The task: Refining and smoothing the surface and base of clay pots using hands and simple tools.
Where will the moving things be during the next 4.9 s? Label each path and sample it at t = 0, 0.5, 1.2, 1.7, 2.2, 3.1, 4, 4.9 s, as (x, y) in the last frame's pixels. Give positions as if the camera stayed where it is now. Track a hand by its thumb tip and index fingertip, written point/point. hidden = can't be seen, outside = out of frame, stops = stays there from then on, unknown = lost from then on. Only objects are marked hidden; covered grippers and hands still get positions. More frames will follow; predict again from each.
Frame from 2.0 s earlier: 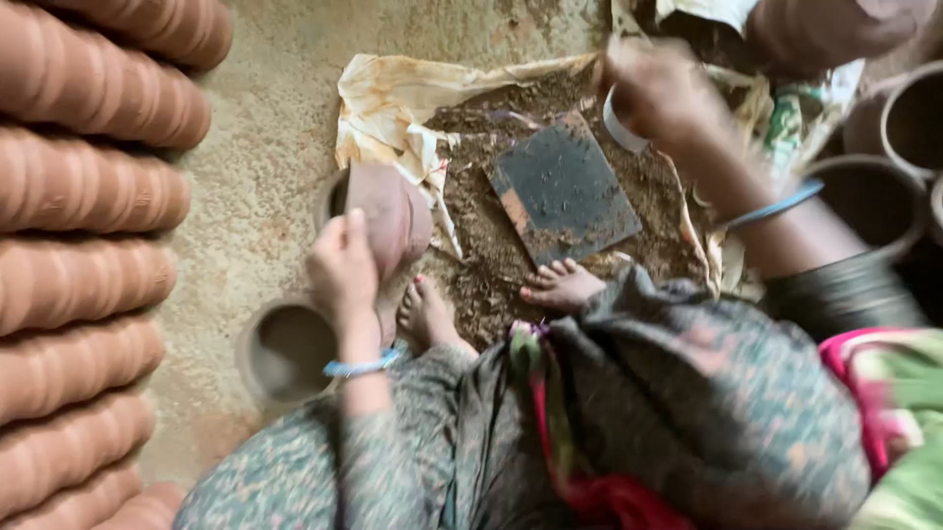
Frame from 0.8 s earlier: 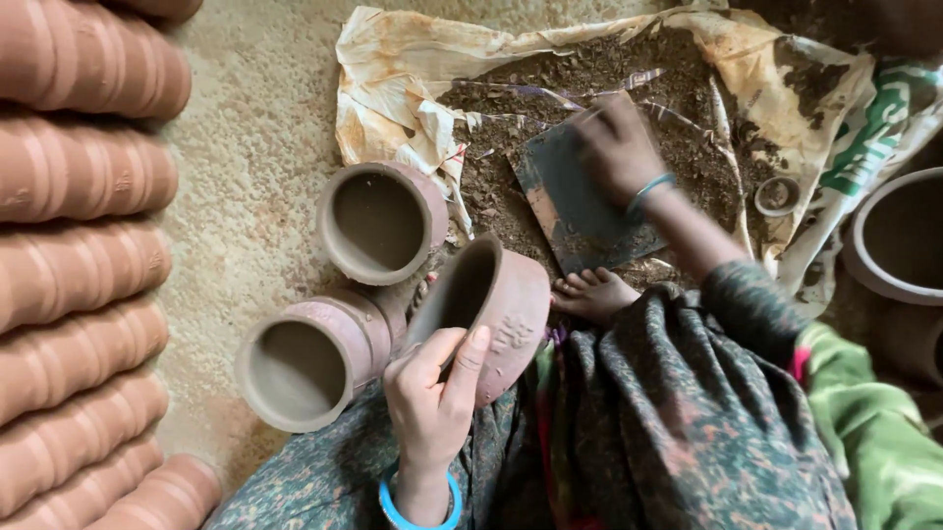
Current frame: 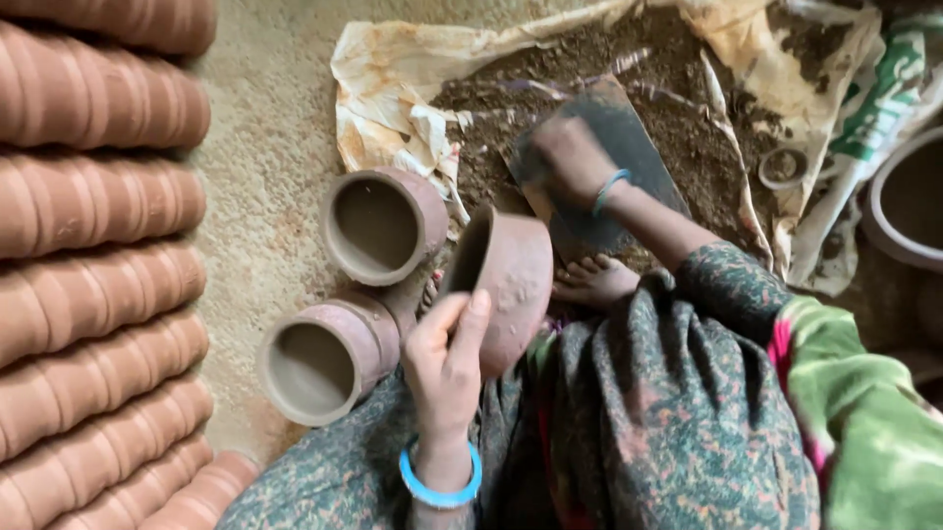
shallow round clay pot: (498, 290) (542, 188) (590, 190) (580, 195) (583, 193) (579, 189) stops
small metal ring scraper: hidden (676, 188) (675, 196) (659, 197) (659, 197) (659, 197) (659, 197) (659, 207)
left hand: (479, 296)/(480, 317) (530, 186)/(528, 193) (574, 206)/(551, 186) (529, 200)/(519, 220) (530, 207)/(524, 228) (539, 220)/(532, 243) (542, 134)/(542, 121) (536, 222)/(527, 246)
right hand: (535, 184)/(532, 153) (669, 189)/(672, 162) (665, 194)/(671, 149) (590, 154)/(626, 145) (622, 157)/(661, 171) (639, 214)/(649, 237) (577, 134)/(598, 124) (655, 231)/(656, 179)

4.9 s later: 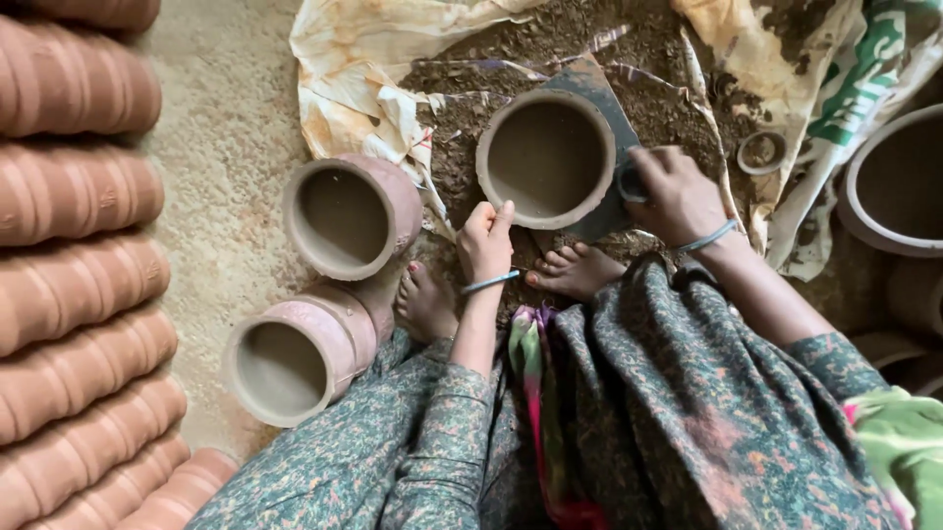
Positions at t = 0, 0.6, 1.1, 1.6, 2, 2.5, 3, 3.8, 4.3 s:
small metal ring scraper: (635, 180) (487, 111) (584, 100) (634, 187) (642, 150) (600, 109) (605, 106) (611, 134) (591, 113)
left hand: (506, 201)/(498, 227) (555, 231)/(540, 222) (546, 218)/(543, 220) (611, 209)/(595, 169) (513, 159)/(463, 118) (564, 246)/(536, 220) (555, 246)/(539, 233) (534, 234)/(536, 234) (536, 237)/(541, 237)
right hand: (631, 204)/(631, 148) (492, 136)/(471, 88) (587, 133)/(567, 79) (622, 209)/(643, 157) (637, 167)/(652, 114) (597, 138)/(586, 87) (609, 122)/(600, 73) (607, 164)/(600, 111) (605, 122)/(590, 78)

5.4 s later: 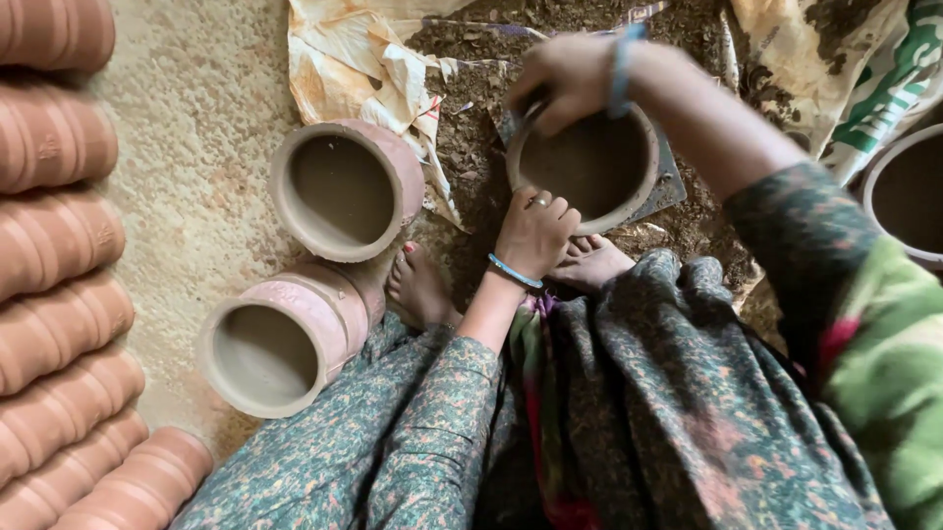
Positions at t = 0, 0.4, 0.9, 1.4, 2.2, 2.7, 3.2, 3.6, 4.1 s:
small metal ring scraper: (528, 109) (648, 109) (660, 216) (659, 103) (557, 82) (537, 94) (630, 93) (658, 164) (661, 104)
left hand: (569, 225)/(566, 229) (574, 225)/(574, 226) (617, 204)/(609, 204) (572, 148)/(529, 88) (548, 221)/(558, 215) (532, 218)/(534, 211) (538, 217)/(536, 214) (559, 222)/(556, 223) (601, 240)/(586, 203)
right hand: (550, 142)/(515, 123) (642, 144)/(629, 87) (655, 235)/(667, 182) (669, 126)/(671, 68) (565, 82)/(535, 66) (548, 118)/(512, 84) (631, 129)/(607, 75) (645, 194)/(655, 138) (670, 127)/(670, 71)

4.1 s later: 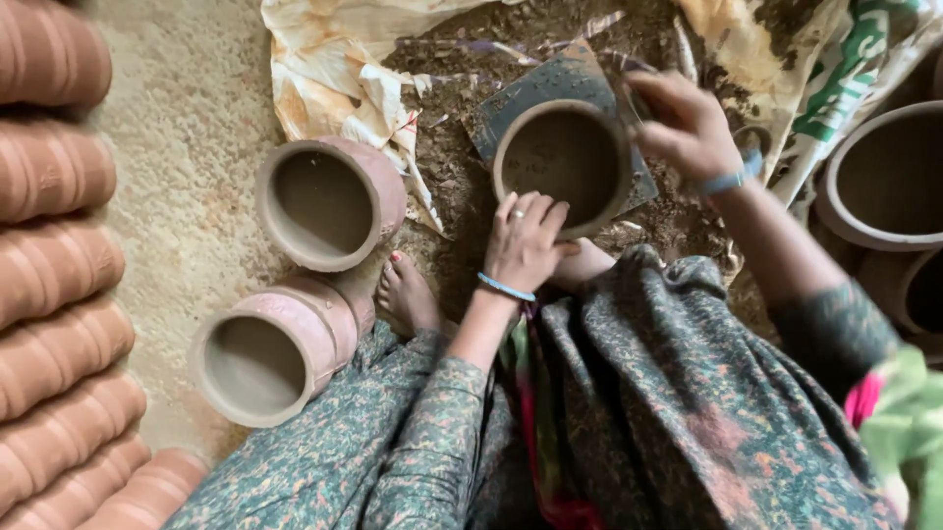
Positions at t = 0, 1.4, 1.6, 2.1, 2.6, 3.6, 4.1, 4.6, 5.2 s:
shallow round clay pot: (561, 168) (567, 165) (561, 168) (568, 164) (561, 166) (561, 159) (548, 138) (558, 140) (560, 143)
small metal ring scraper: (631, 107) (603, 96) (620, 123) (644, 188) (675, 184) (560, 83) (642, 185) (672, 109) (537, 77)
left hand: (583, 242)/(567, 206) (560, 229)/(557, 230) (561, 231)/(557, 233) (599, 215)/(597, 217) (639, 179)/(610, 100) (544, 234)/(533, 211) (600, 195)/(577, 178) (522, 127)/(475, 81) (550, 205)/(547, 208)
right hand: (641, 130)/(638, 76) (606, 131)/(579, 85) (615, 156)/(608, 100) (635, 210)/(656, 157) (661, 201)/(694, 153) (572, 115)/(546, 77) (629, 211)/(649, 163) (654, 129)/(677, 70) (549, 108)/(518, 72)

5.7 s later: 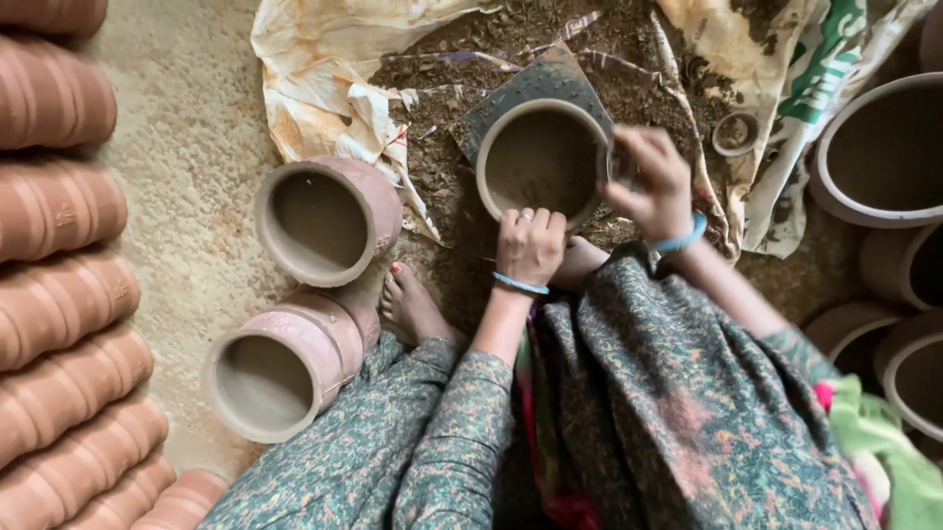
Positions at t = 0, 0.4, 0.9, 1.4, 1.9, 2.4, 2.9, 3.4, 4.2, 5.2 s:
shallow round clay pot: (544, 165) (540, 169) (549, 169) (545, 177) (548, 168) (541, 171) (543, 167) (536, 184) (534, 172) (532, 176)
small metal ring scraper: (616, 163) (633, 142) (546, 96) (473, 160) (572, 107) (632, 209) (681, 173) (460, 164) (599, 178) (660, 174)
left hand: (561, 225)/(557, 231) (562, 225)/(557, 221) (563, 231)/(566, 227) (576, 232)/(564, 232) (573, 228)/(566, 227) (578, 226)/(571, 203) (515, 143)/(487, 104) (543, 248)/(525, 222) (546, 225)/(543, 231) (621, 199)/(622, 137)
right hand: (602, 188)/(611, 135) (634, 158)/(640, 105) (564, 100)/(525, 77) (487, 164)/(456, 158) (592, 138)/(553, 100) (629, 229)/(626, 179) (715, 166)/(668, 151) (487, 182)/(444, 139) (593, 196)/(600, 143) (649, 196)/(671, 140)

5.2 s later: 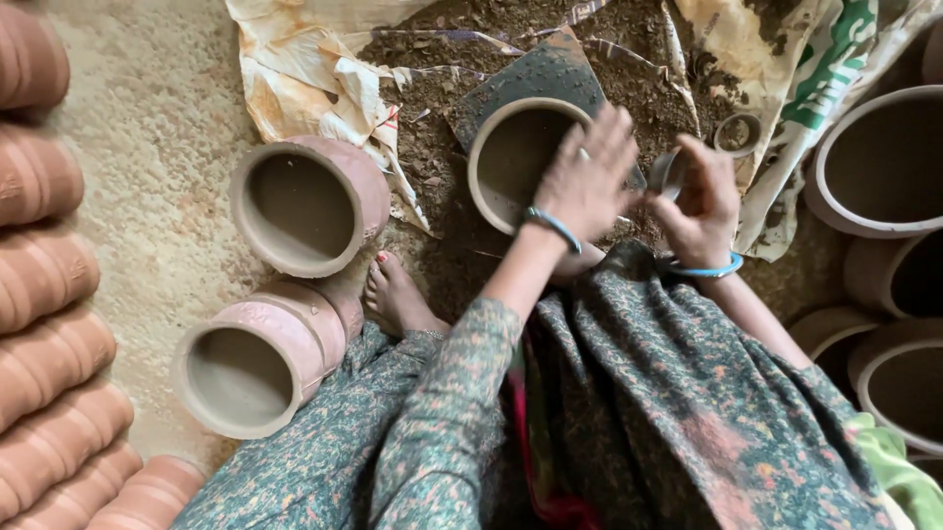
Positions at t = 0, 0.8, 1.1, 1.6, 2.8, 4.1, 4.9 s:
shallow round clay pot: (533, 166) (542, 171) (540, 168) (534, 172) (542, 183) (531, 168) (555, 168)
small metal ring scraper: (667, 175) (497, 128) (600, 136) (589, 165) (496, 144) (666, 186) (585, 180)
left hand: (623, 198)/(630, 133) (530, 235)/(525, 233) (528, 230)/(525, 234) (523, 235)/(457, 187) (527, 261)/(516, 210) (595, 195)/(585, 180) (577, 223)/(570, 193)
right hand: (654, 197)/(681, 141) (510, 148)/(466, 113) (594, 168)/(585, 107) (573, 196)/(598, 127) (514, 178)/(485, 112) (667, 208)/(674, 159) (570, 208)/(583, 136)

